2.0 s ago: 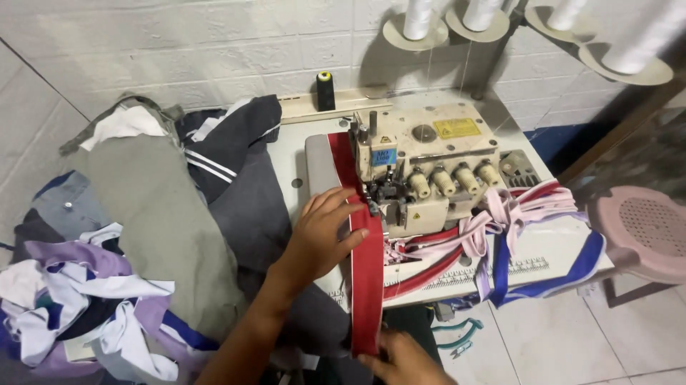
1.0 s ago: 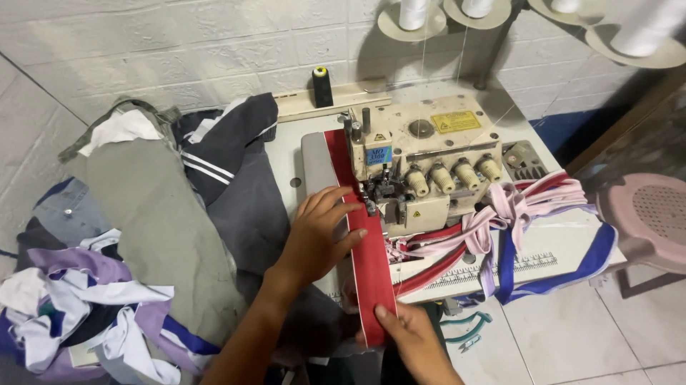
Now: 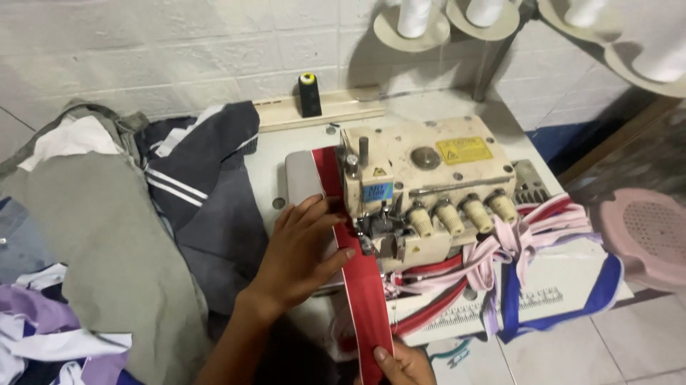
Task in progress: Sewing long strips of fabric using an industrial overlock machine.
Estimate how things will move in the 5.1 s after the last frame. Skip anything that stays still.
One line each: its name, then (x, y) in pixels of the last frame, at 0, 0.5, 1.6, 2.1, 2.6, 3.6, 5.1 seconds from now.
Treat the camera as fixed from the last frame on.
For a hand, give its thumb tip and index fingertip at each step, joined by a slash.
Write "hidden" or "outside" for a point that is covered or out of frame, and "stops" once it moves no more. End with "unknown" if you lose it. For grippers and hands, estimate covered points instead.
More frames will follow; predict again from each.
red fabric strip with white edges: (361, 273) (356, 256) (363, 288) (365, 293) (364, 279) (361, 262) (348, 238)
left hand: (349, 252)/(344, 223) (342, 222)/(339, 198) (348, 259)/(348, 242) (361, 276)/(352, 237) (358, 278)/(350, 235) (351, 238)/(343, 205) (356, 264)/(350, 233)
right hand: (377, 347)/(360, 369) (366, 313)/(353, 310) (376, 339)/(360, 331) (369, 366)/(365, 351) (383, 366)/(400, 333) (377, 340)/(374, 331) (361, 306)/(360, 280)

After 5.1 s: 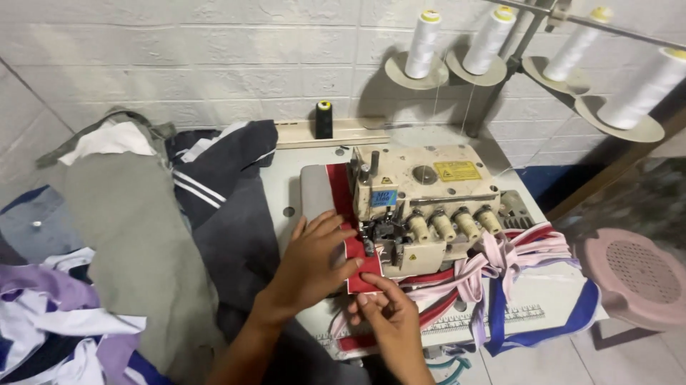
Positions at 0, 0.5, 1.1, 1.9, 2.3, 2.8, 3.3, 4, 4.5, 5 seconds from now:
red fabric strip with white edges: (353, 237) (350, 235) (350, 231) (344, 207) (343, 194) (323, 196) (334, 272) (391, 312) (362, 304) (342, 290)
left hand: (359, 260)/(354, 233) (357, 262)/(353, 235) (358, 259)/(352, 233) (352, 234)/(348, 215) (349, 224)/(348, 202) (329, 219)/(317, 187) (339, 303)/(331, 292) (384, 383)/(381, 377) (356, 321)/(349, 314) (344, 273)/(354, 262)
right hand: (360, 299)/(360, 277) (406, 312)/(401, 299) (403, 314)/(400, 301) (402, 318)/(400, 308) (401, 321)/(400, 311) (393, 302)/(388, 295) (375, 297)/(364, 296) (400, 297)/(397, 315) (358, 307)/(347, 324) (329, 314)/(327, 297)

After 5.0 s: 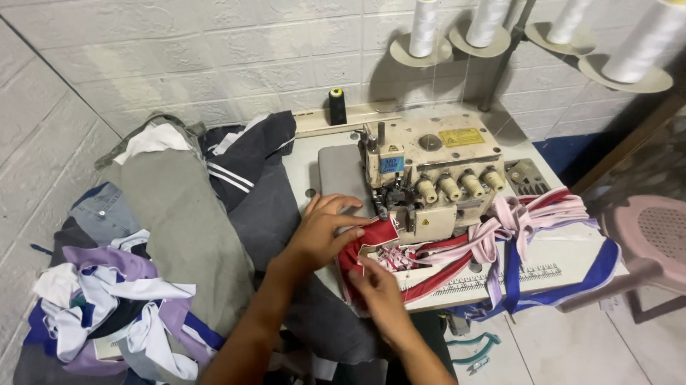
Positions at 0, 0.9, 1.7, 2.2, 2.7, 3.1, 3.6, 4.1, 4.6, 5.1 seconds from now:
red fabric strip with white edges: (362, 248) (350, 239) (359, 228) (362, 220) (358, 208) (352, 212) (366, 241) (385, 270) stops
left hand: (362, 231)/(372, 223) (354, 228)/(369, 221) (360, 225)/(374, 221) (364, 217)/(374, 216) (363, 215)/(370, 206) (359, 229)/(357, 208) (363, 228)/(370, 217) (383, 241)/(385, 223) (387, 240)/(385, 229) (379, 228)/(381, 217)
right hand: (352, 270)/(349, 258) (434, 262)/(428, 260) (433, 265)/(428, 263) (433, 263)/(427, 264) (433, 266)/(428, 266) (419, 267)/(414, 262) (343, 265)/(346, 269) (395, 283)/(397, 305) (402, 293)/(397, 307) (398, 297)/(391, 300)

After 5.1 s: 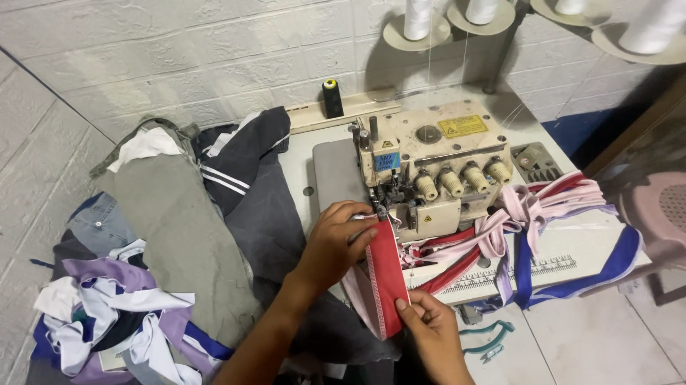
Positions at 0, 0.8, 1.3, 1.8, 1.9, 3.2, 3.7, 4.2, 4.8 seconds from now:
red fabric strip with white edges: (386, 278) (386, 275) (385, 269) (386, 272) (392, 277) (387, 271) (382, 253) (384, 256) (393, 269)
left hand: (375, 230)/(377, 218) (370, 225)/(372, 212) (367, 208)/(367, 193) (360, 201)/(364, 194) (373, 217)/(374, 212) (366, 200)/(361, 200) (352, 175)/(354, 163) (370, 205)/(367, 201) (376, 218)/(370, 196)
right hand: (399, 301)/(391, 304) (395, 311)/(389, 305) (396, 296)/(389, 295) (395, 310)/(390, 300) (397, 321)/(391, 309) (397, 304)/(388, 307) (390, 269)/(384, 278) (376, 302)/(375, 306) (420, 349)/(414, 337)

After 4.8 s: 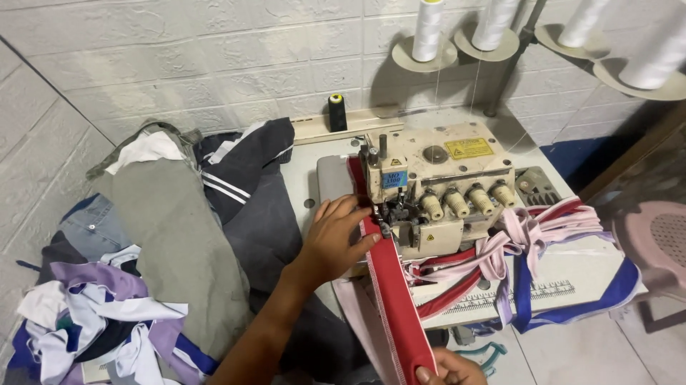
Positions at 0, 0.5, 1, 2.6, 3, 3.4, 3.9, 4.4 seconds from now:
red fabric strip with white edges: (391, 287) (389, 284) (385, 275) (386, 280) (386, 272) (386, 268) (385, 266) (387, 274)
left hand: (377, 234)/(371, 211) (375, 227)/(368, 215) (367, 208)/(356, 206) (367, 220)/(361, 215) (361, 206)/(355, 205) (349, 192)/(358, 171) (340, 173)/(355, 149) (372, 240)/(369, 218)
right hand: (415, 370)/(409, 358) (406, 367)/(401, 354) (397, 356)/(391, 340) unknown

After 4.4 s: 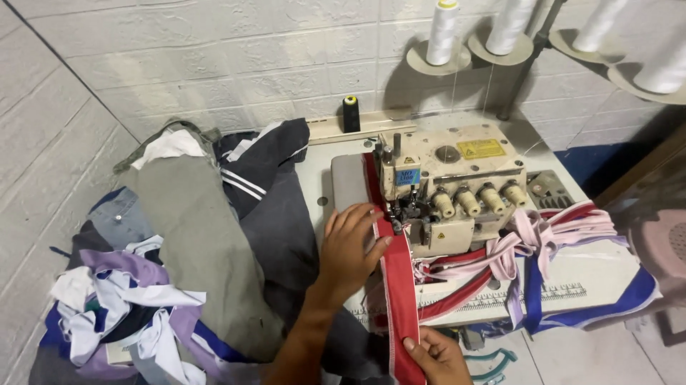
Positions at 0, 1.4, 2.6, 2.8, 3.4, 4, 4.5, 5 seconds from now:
red fabric strip with white edges: (397, 267) (395, 266) (397, 269) (399, 269) (396, 261) (392, 246) stops
left hand: (383, 233)/(380, 213) (381, 216)/(372, 200) (389, 234)/(381, 206) (390, 233)/(380, 205) (382, 211)/(368, 214) (366, 184)/(372, 164) (360, 186)/(368, 174) (394, 246)/(381, 207)
right hand: (406, 339)/(400, 343) (405, 341)/(395, 338) (417, 358)/(410, 346) (416, 357)/(409, 347) (404, 331)/(397, 324) (400, 298)/(395, 301) (397, 299)/(398, 312) (404, 309)/(401, 329)

